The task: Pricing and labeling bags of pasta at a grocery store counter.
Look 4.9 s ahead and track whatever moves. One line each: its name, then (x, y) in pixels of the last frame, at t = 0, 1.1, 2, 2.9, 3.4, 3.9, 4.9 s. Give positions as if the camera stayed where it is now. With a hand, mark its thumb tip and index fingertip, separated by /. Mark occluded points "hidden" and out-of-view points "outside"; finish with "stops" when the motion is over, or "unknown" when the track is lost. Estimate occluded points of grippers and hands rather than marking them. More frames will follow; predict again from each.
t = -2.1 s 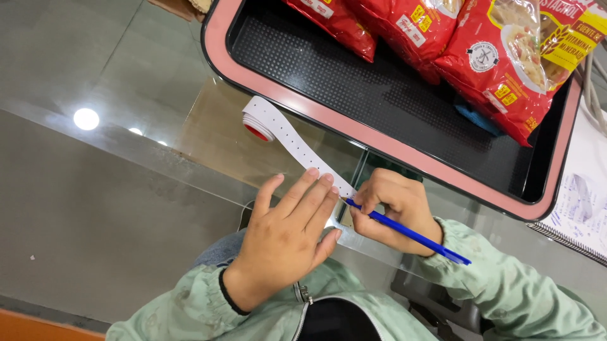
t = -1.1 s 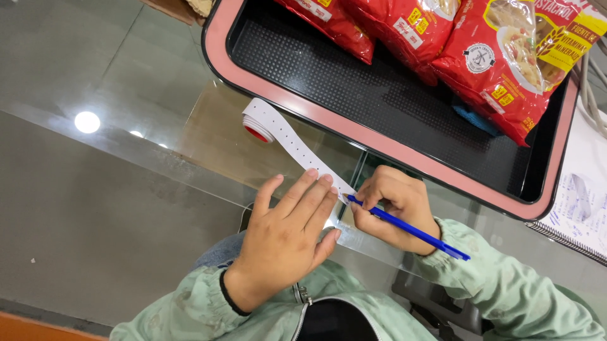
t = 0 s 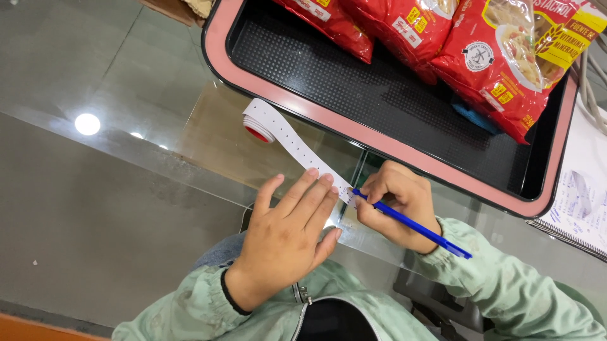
blue ballpoint pen: (410, 223) (371, 178) hidden (359, 182) stops
roll of white price labels: (260, 125) (265, 129) (266, 140) (269, 132) (346, 136) stops
small white price sticker: hidden hidden hidden hidden hidden (356, 101) outside
left hand: (340, 226)/(335, 192) (315, 231)/(322, 214) (330, 204)/(332, 190) (306, 169)/(305, 165) (286, 79)/(281, 58) (351, 111)/(364, 111) outside
right hand: (357, 199)/(371, 205) (412, 208)/(416, 187) (348, 187)/(344, 183) (341, 188)/(340, 170) (410, 137)/(415, 111) (357, 111)/(363, 128) outside

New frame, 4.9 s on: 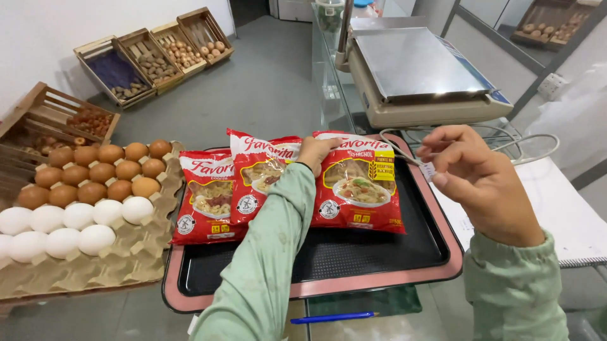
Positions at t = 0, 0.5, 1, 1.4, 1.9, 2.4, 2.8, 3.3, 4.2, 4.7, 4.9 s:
roll of white price labels: (195, 325) (195, 325) hidden hidden hidden hidden hidden hidden outside outside outside
red Favorita mostachol pasta bag: (357, 183) (372, 188) (372, 221) (377, 209) (367, 208) (368, 211) (364, 210) (363, 203) (345, 195) stops
small white price sticker: (428, 170) (431, 129) (425, 143) (450, 129) (388, 185) (346, 224) (343, 216) (340, 207) (315, 196) stops
left hand: (344, 137)/(327, 143) (366, 157)/(354, 139) (367, 244)/(349, 173) (364, 221)/(356, 194) (332, 179)/(351, 186) (335, 180)/(350, 196) (333, 179)/(349, 196) (325, 165)/(345, 175) outside/(221, 336) outside outside
right hand: (432, 173)/(441, 178) (435, 135)/(440, 139) (433, 149)/(439, 157) (453, 135)/(460, 144) (375, 229)/(377, 225) (351, 210)/(364, 214) (344, 225)/(353, 195) (358, 216)/(389, 201) outside/(243, 339) outside outside

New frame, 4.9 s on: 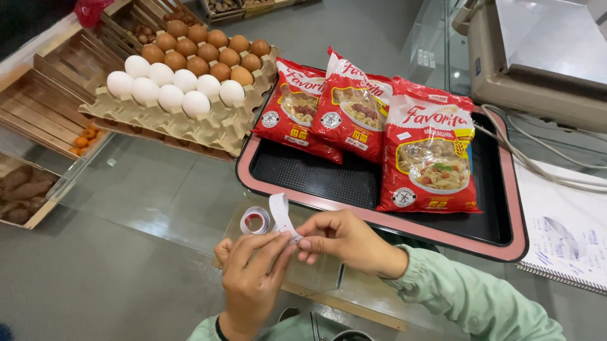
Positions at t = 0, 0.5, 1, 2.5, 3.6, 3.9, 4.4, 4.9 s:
red Favorita codito pasta bag: (354, 105) (354, 105) (354, 105) (354, 105) (357, 90) (358, 125) (395, 164) (391, 164)
small white price sticker: hidden hidden (297, 239) (328, 216) (497, 169) (461, 178) (415, 191) hidden
left hand: (296, 243)/(290, 236) (294, 241)/(289, 241) (287, 230)/(289, 230) (322, 220)/(322, 218) (359, 44)/(347, 41) (340, 82)/(339, 74) (377, 131)/(379, 126) (374, 130)/(381, 129)
right hand: (301, 244)/(291, 240) (298, 251)/(293, 246) (300, 242)/(294, 236) (335, 213)/(337, 221) (520, 161)/(524, 166) (457, 190)/(458, 196) (434, 189)/(434, 186) (411, 191)/(455, 183)

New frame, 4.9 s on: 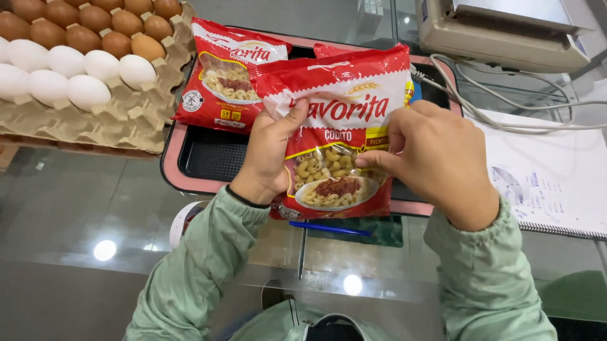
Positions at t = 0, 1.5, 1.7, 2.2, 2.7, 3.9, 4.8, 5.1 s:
red Favorita codito pasta bag: (334, 135) (383, 106) (393, 107) (435, 105) (429, 104) stops
red Favorita codito pasta bag: (230, 76) (230, 76) (230, 76) (230, 76) (230, 76) (258, 88) (265, 97) (265, 97)
small white price sticker: hidden (401, 83) (414, 90) (458, 93) (462, 88) stops
left hand: (306, 100)/(317, 97) (370, 85)/(312, 96) (404, 109)/(335, 72) (436, 99)/(386, 69) (292, 57)/(271, 16) (251, 121)/(241, 93) (207, 267)/(200, 264) (241, 251)/(242, 255)
right hand: (359, 162)/(402, 149) (403, 98)/(416, 71) (417, 110)/(437, 63) (463, 111)/(482, 79) (488, 105)/(505, 80) (249, 131)/(244, 95) (249, 271)/(241, 247) (257, 246)/(258, 228)

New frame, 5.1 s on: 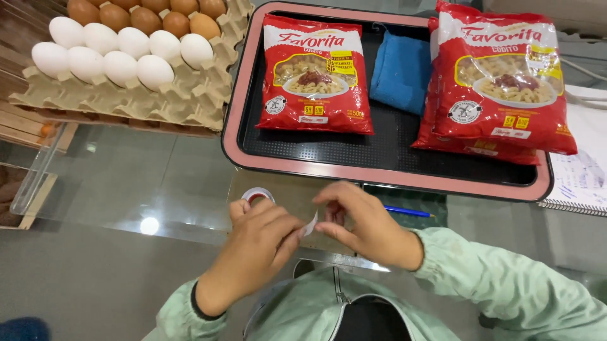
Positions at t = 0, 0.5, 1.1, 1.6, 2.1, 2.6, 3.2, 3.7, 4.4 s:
small white price sticker: hidden (329, 205) (349, 175) (351, 180) (348, 176) (354, 49) hidden hidden (333, 57)
left hand: (301, 230)/(302, 234) (319, 210)/(324, 209) (315, 228)/(313, 197) (351, 186)/(347, 196) (335, 194)/(341, 175) (347, 119)/(343, 81) (344, 122)/(335, 83) stops
right hand: (318, 226)/(319, 208) (331, 211)/(327, 200) (348, 174)/(347, 179) (350, 179)/(343, 167) (351, 174)/(345, 175) (357, 52)/(360, 55) (334, 67)/(360, 55) (330, 72)/(360, 48) (333, 61)/(366, 43)

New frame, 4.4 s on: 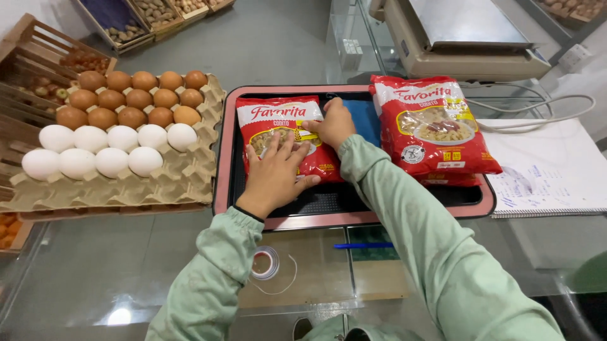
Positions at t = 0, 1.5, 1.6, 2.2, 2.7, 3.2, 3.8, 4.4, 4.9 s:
blue ballpoint pen: (368, 245) (368, 245) (368, 245) (368, 245) (368, 245) (368, 245) (388, 245) (505, 236) (469, 219)
roll of white price labels: (263, 262) (263, 262) (263, 262) (263, 262) (263, 262) (263, 262) (284, 268) (446, 240) (440, 240)
red Favorita codito pasta bag: (285, 138) (285, 153) (299, 146) (430, 109) (432, 112) (429, 107) stops
small white price sticker: (301, 124) (313, 128) (329, 117) (479, 88) (482, 90) (476, 91) (476, 91) (476, 91) hidden
left hand: (320, 178)/(309, 145) (300, 140)/(262, 111) (307, 133)/(273, 99) (445, 98)/(419, 76) (425, 126)/(376, 115) (424, 143)/(384, 104) (295, 285)/(298, 252) (445, 254)/(461, 245) outside/(277, 334)
right hand: (301, 127)/(325, 110) (311, 148)/(326, 125) (329, 141)/(346, 109) (489, 101)/(491, 88) (519, 131)/(500, 111) (518, 165)/(547, 156) (422, 248)/(410, 241) (533, 247)/(523, 238) (402, 284)/(395, 277)

